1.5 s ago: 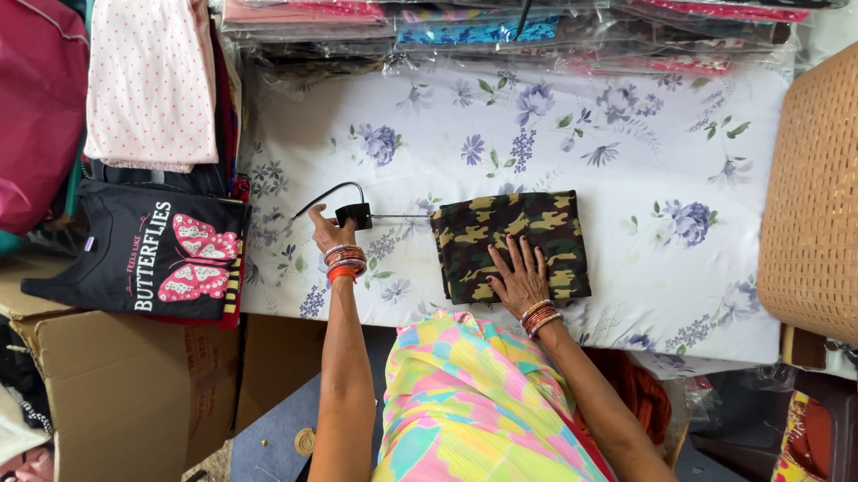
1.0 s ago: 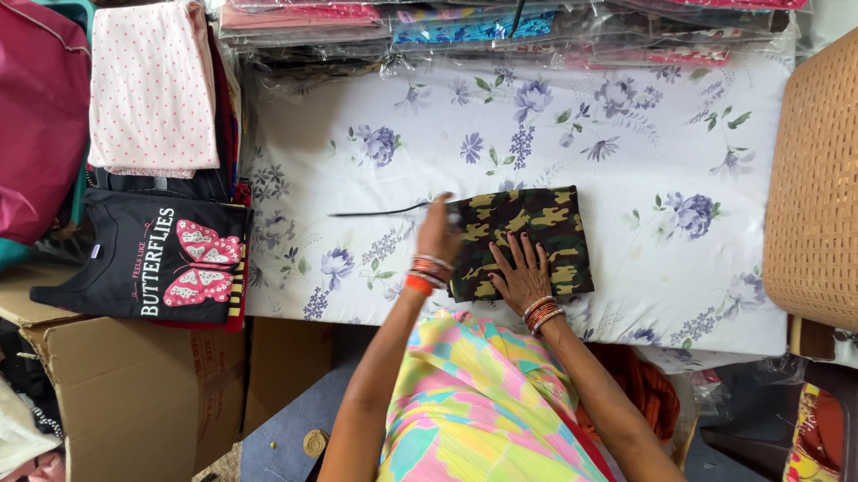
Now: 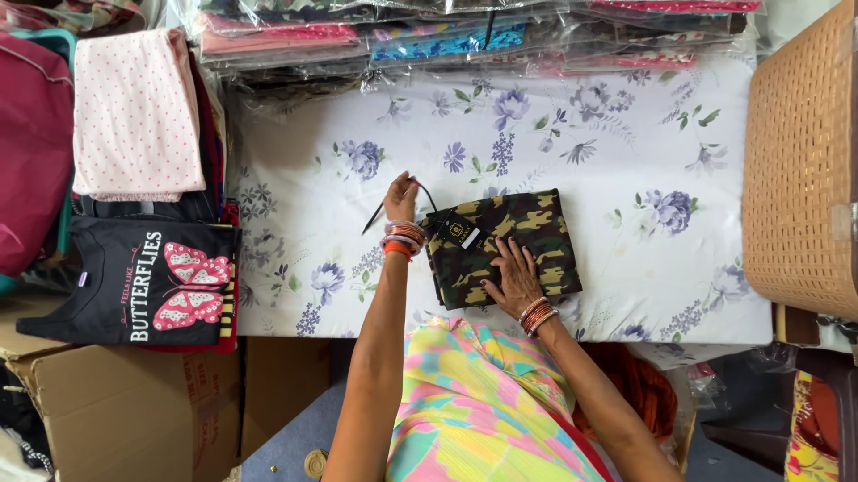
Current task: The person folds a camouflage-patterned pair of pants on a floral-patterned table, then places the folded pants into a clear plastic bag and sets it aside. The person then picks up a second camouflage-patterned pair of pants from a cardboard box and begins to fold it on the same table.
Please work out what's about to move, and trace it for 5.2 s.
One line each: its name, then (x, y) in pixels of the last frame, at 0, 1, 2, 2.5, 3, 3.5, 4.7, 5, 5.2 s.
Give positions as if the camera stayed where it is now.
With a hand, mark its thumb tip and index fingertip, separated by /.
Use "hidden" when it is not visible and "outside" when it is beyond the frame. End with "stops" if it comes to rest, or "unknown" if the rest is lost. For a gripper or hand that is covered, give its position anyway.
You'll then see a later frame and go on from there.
green camouflage pants: (503, 249) (494, 258) (484, 252) (519, 241) stops
clear plastic bag: hidden hidden hidden hidden hidden hidden (677, 425) (661, 410) (644, 422)
left hand: (413, 182)/(406, 174) (472, 258)/(464, 225) (429, 258)/(415, 241) (431, 250)/(412, 232) (471, 251)/(459, 230) (467, 254)/(458, 232) (460, 255)/(454, 231) (449, 264)/(442, 241) (448, 285)/(444, 274)
right hand: (484, 281)/(494, 262) (519, 236)/(532, 207) (537, 255)/(550, 229) (614, 335)/(645, 327) (561, 409)/(571, 400) (580, 431)/(590, 432) (662, 458)/(654, 436) (700, 434)/(682, 418) (678, 408)/(652, 393)

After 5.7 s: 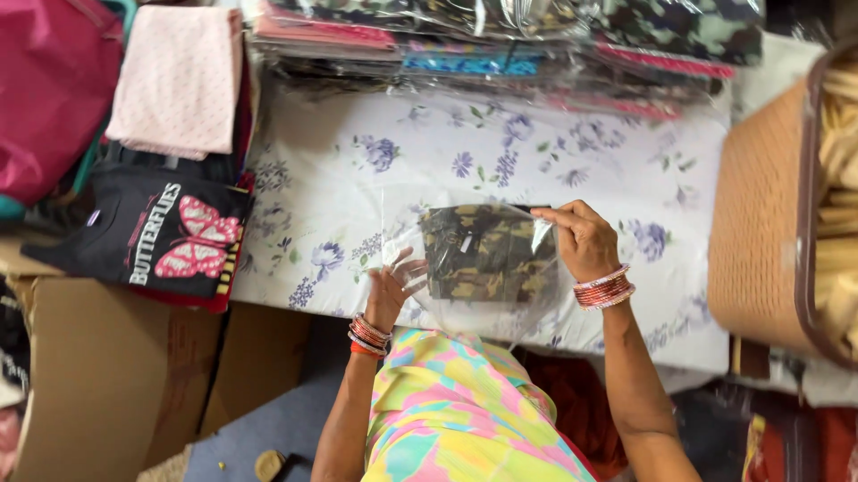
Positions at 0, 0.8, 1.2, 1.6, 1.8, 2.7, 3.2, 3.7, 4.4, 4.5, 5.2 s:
green camouflage pants: (487, 252) (487, 252) (487, 252) (487, 252) (487, 252) (543, 266) (559, 273) (560, 279) (608, 285) (594, 268) (566, 260)
clear plastic bag: (469, 257) (436, 121) (421, 78) (421, 78) (421, 78) (421, 78) (421, 78) (421, 78) (378, 133) (365, 147) (372, 155)
left hand: (364, 267)/(412, 249) (365, 210)/(367, 207) (426, 259)/(426, 249) (442, 243)/(444, 219) (456, 213)/(451, 190) (497, 261)/(484, 246) (537, 328)/(536, 290) (505, 240)/(513, 221) (453, 242)/(435, 241) (445, 239)/(434, 225) (454, 259)/(459, 236)
right hand: (560, 220)/(536, 213) (467, 228)/(451, 220) (429, 246)/(417, 215) (519, 294)/(517, 294) (518, 304)/(518, 302) (528, 297)/(553, 297) (537, 288)/(538, 292) (549, 305)/(553, 300) (602, 315)/(613, 300) (591, 298)/(606, 276) (568, 289)/(580, 266)

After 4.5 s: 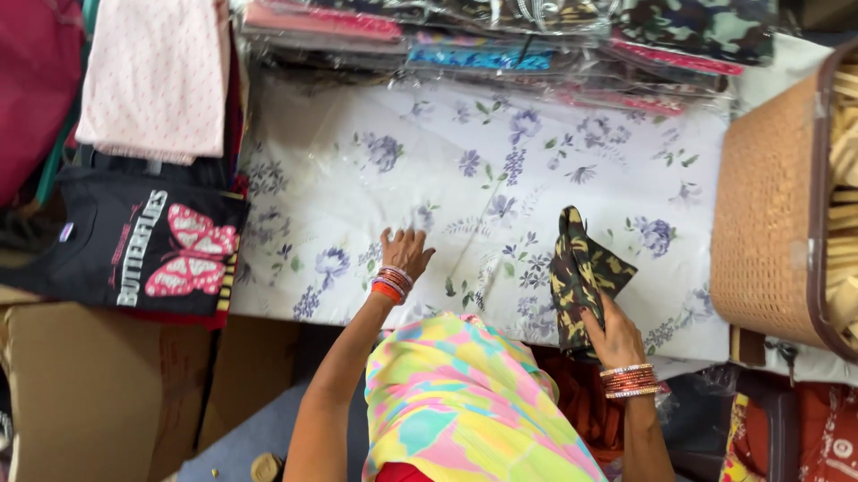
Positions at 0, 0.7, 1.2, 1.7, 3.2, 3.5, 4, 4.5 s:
green camouflage pants: (585, 281) (549, 264) (553, 265) (534, 249) (471, 265) (475, 261) (500, 268) (496, 267)
clear plastic bag: (409, 194) (405, 196) (419, 195) (393, 205) (343, 196) (367, 194) (387, 197) (407, 206)
left hand: (435, 252)/(422, 238) (443, 272)/(447, 248) (447, 283)/(439, 256) (442, 275)/(441, 257) (446, 272)/(462, 237) (452, 283)/(471, 247) (458, 250)/(459, 224) (458, 268)/(485, 236)
right hand: (585, 312)/(596, 290) (561, 302)/(570, 279) (559, 307)/(567, 282) (564, 290)/(567, 260) (531, 313)/(502, 291) (531, 301)/(503, 291) (538, 312)/(545, 265) (547, 308)/(524, 278)

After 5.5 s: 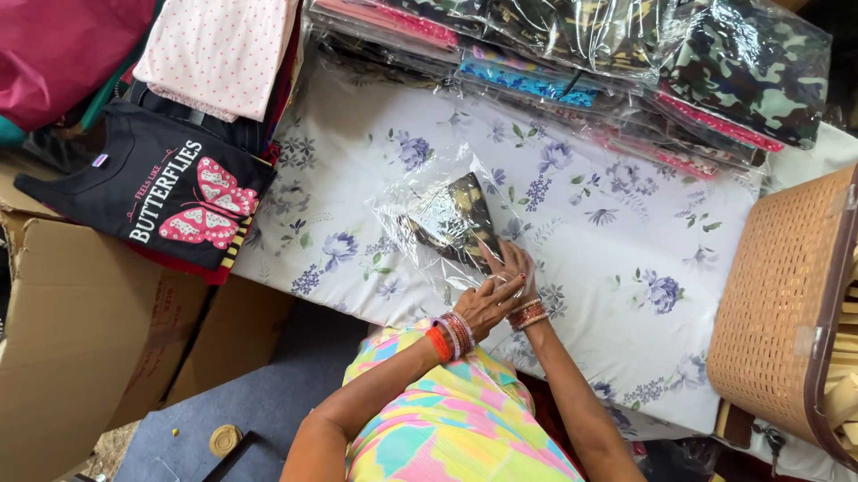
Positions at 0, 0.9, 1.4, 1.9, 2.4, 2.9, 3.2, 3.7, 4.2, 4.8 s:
green camouflage pants: (456, 222) (466, 236) (454, 227) (461, 226) (473, 220) (473, 220) (478, 227) stops
clear plastic bag: (449, 222) (456, 240) (457, 235) (463, 236) (461, 234) (472, 243) stops
left hand: (492, 311)/(520, 292) (497, 323)/(523, 304) (494, 335)/(530, 314) (499, 319)/(525, 298) (436, 280)/(415, 273) (404, 258)/(405, 226) (476, 283)/(475, 245) (469, 279)/(472, 247) (431, 293)/(399, 258) (424, 297)/(423, 295)
right hand: (478, 280)/(479, 241) (464, 298)/(471, 266) (449, 280)/(457, 247) (469, 313)/(474, 274) (551, 265)/(570, 250) (528, 306)/(536, 296) (499, 259)/(504, 227) (488, 255)/(498, 225) (516, 312)/(538, 284) (521, 305)/(523, 301)

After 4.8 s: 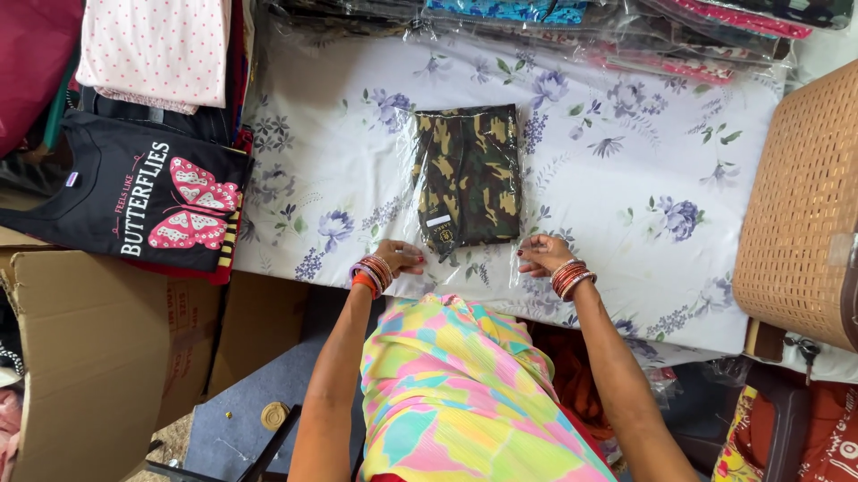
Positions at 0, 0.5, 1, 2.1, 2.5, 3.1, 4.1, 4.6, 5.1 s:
green camouflage pants: (466, 177) (468, 171) (460, 194) (470, 174) (457, 191) (466, 217) outside outside outside
clear plastic bag: (465, 193) (468, 175) (457, 194) (468, 174) (454, 190) (465, 214) outside outside outside
left hand: (419, 258)/(419, 256) (408, 239)/(405, 237) (388, 234)/(376, 243) (451, 233)/(452, 236) (397, 219)/(390, 220) (414, 223)/(413, 221) outside outside (405, 83)/(392, 35)
right hand: (522, 250)/(524, 245) (529, 236)/(536, 234) (498, 264)/(500, 274) (510, 137)/(519, 101) (517, 182)/(530, 172) (508, 206)/(533, 182) outside outside (433, 96)/(427, 61)

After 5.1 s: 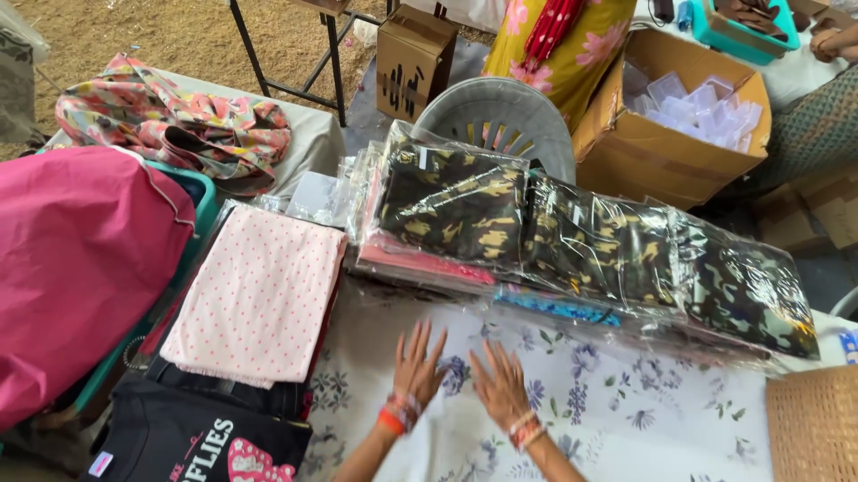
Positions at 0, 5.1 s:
left hand: (448, 368)/(444, 330) outside

